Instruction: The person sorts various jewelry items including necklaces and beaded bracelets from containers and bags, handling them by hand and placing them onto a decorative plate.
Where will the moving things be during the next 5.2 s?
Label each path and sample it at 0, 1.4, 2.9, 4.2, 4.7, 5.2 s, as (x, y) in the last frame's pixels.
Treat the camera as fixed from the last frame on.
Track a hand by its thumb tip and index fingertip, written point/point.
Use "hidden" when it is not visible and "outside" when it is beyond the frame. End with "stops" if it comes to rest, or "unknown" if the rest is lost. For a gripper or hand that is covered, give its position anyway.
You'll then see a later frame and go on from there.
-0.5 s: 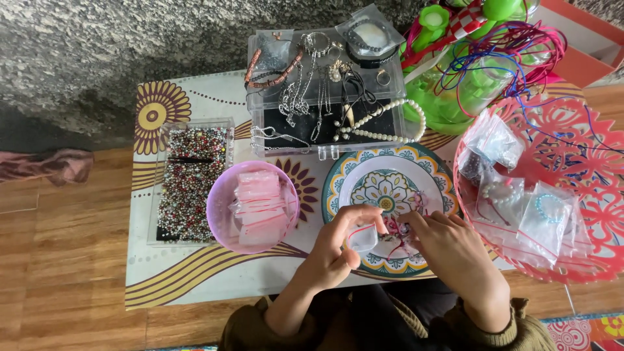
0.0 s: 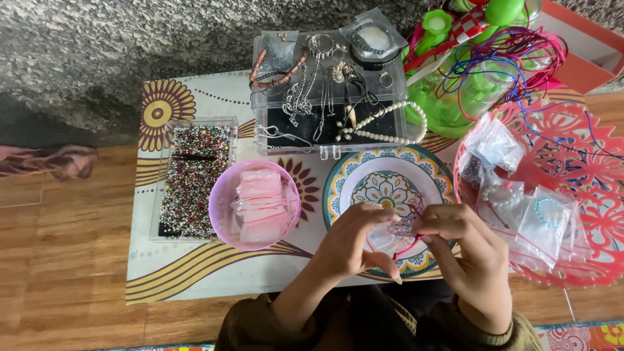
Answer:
small clear zip bag: (388, 236) (383, 229) (382, 219) stops
beaded bracelet with pink cord: (405, 232) (389, 232) hidden hidden hidden hidden
left hand: (402, 278)/(392, 215) (365, 247)/(393, 204) (370, 216)/(367, 214) (376, 222)/(372, 219) (372, 221)/(369, 218) (369, 218)/(365, 214)
right hand: (421, 239)/(421, 230) (402, 238)/(404, 230) (396, 222)/(399, 216) (383, 225)/(387, 222) stops

